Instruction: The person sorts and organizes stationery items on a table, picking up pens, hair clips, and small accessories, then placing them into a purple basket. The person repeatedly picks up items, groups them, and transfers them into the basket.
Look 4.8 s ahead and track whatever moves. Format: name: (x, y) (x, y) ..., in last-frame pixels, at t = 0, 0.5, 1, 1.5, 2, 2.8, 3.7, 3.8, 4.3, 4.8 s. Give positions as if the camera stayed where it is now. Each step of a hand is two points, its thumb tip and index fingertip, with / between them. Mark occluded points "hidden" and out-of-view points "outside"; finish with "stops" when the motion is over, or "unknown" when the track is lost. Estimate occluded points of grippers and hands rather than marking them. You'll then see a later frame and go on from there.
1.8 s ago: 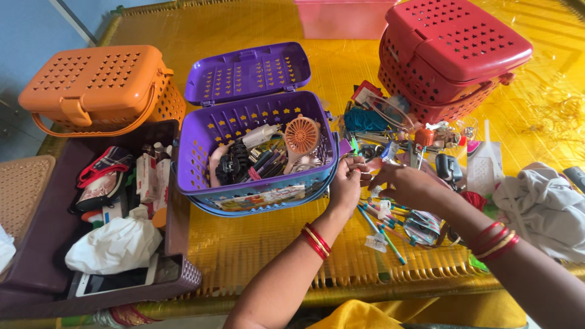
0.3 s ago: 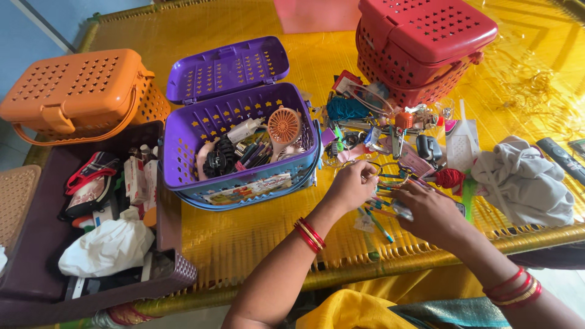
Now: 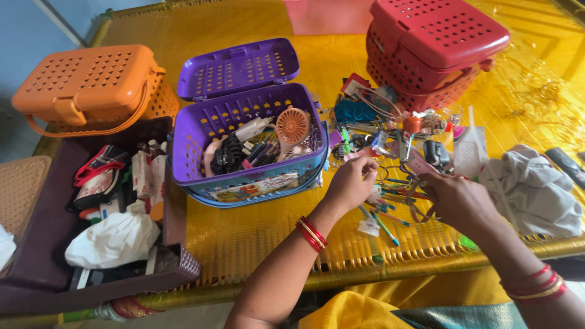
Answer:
ID card with lanyard: (423, 201) (361, 115) (339, 91) (393, 172) (402, 175) (395, 177) (369, 141) (348, 132) (267, 141) hidden
left hand: (375, 171)/(374, 166) (365, 153)/(363, 144) (372, 148)/(376, 148) (379, 158)/(381, 145) (381, 168)/(411, 142) (397, 155)/(397, 151) (351, 152)/(358, 127) (323, 140)/(326, 125) (259, 159)/(265, 150) (260, 163)/(260, 155)
right hand: (424, 191)/(424, 183) (357, 101)/(358, 85) (346, 78)/(347, 61) (411, 153)/(403, 138) (421, 163)/(413, 146) (410, 166)/(406, 152) (381, 124)/(382, 125) (374, 124)/(363, 123) (386, 126)/(375, 122) (396, 135)/(387, 134)

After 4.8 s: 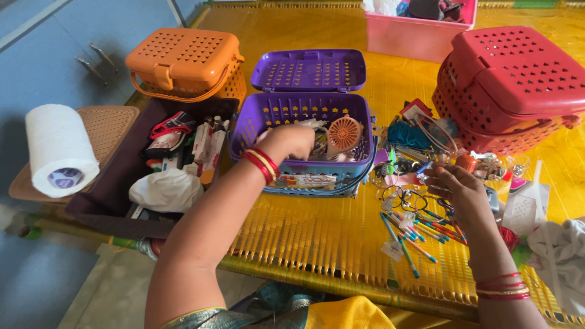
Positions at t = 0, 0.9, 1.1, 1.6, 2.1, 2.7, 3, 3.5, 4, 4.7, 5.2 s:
small clear tube with teal cap: hidden hidden hidden (452, 174) (317, 126) (309, 145) hidden hidden hidden hidden hidden
blue and white small toy: hidden hidden hidden hidden hidden hidden hidden hidden (404, 91) (275, 129) (273, 123)
left hand: (301, 163)/(302, 155) (341, 135)/(333, 132) (405, 155)/(396, 156) (410, 206)/(406, 208) (412, 206)/(409, 204) (405, 199)/(405, 199) (403, 207)/(403, 199) (400, 215)/(398, 214) (392, 185)/(393, 175) (247, 127)/(235, 110) (244, 125)/(241, 113)
right hand: (444, 170)/(434, 167) (479, 174)/(481, 171) (438, 186)/(466, 172) (469, 174)/(464, 171) (334, 137)/(326, 124) (321, 142)/(314, 143) (403, 142)/(400, 136) (365, 168)/(372, 162) (404, 108)/(411, 89) (289, 125)/(279, 116) (381, 113)/(380, 106)

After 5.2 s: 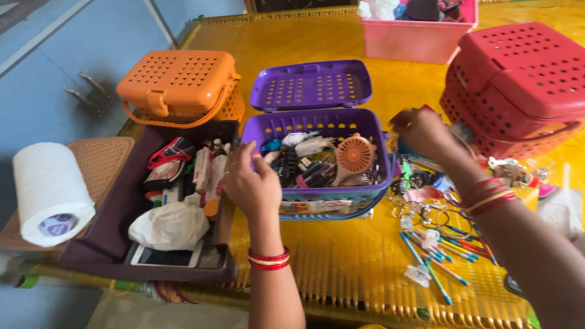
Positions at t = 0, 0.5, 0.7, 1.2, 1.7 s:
dark hair clip: hidden hidden (399, 119) (285, 141) (283, 145)
right hand: (394, 129)/(392, 122) (367, 149)/(366, 153) (389, 129)/(395, 118) (298, 146)/(283, 136) (324, 124)/(320, 117)

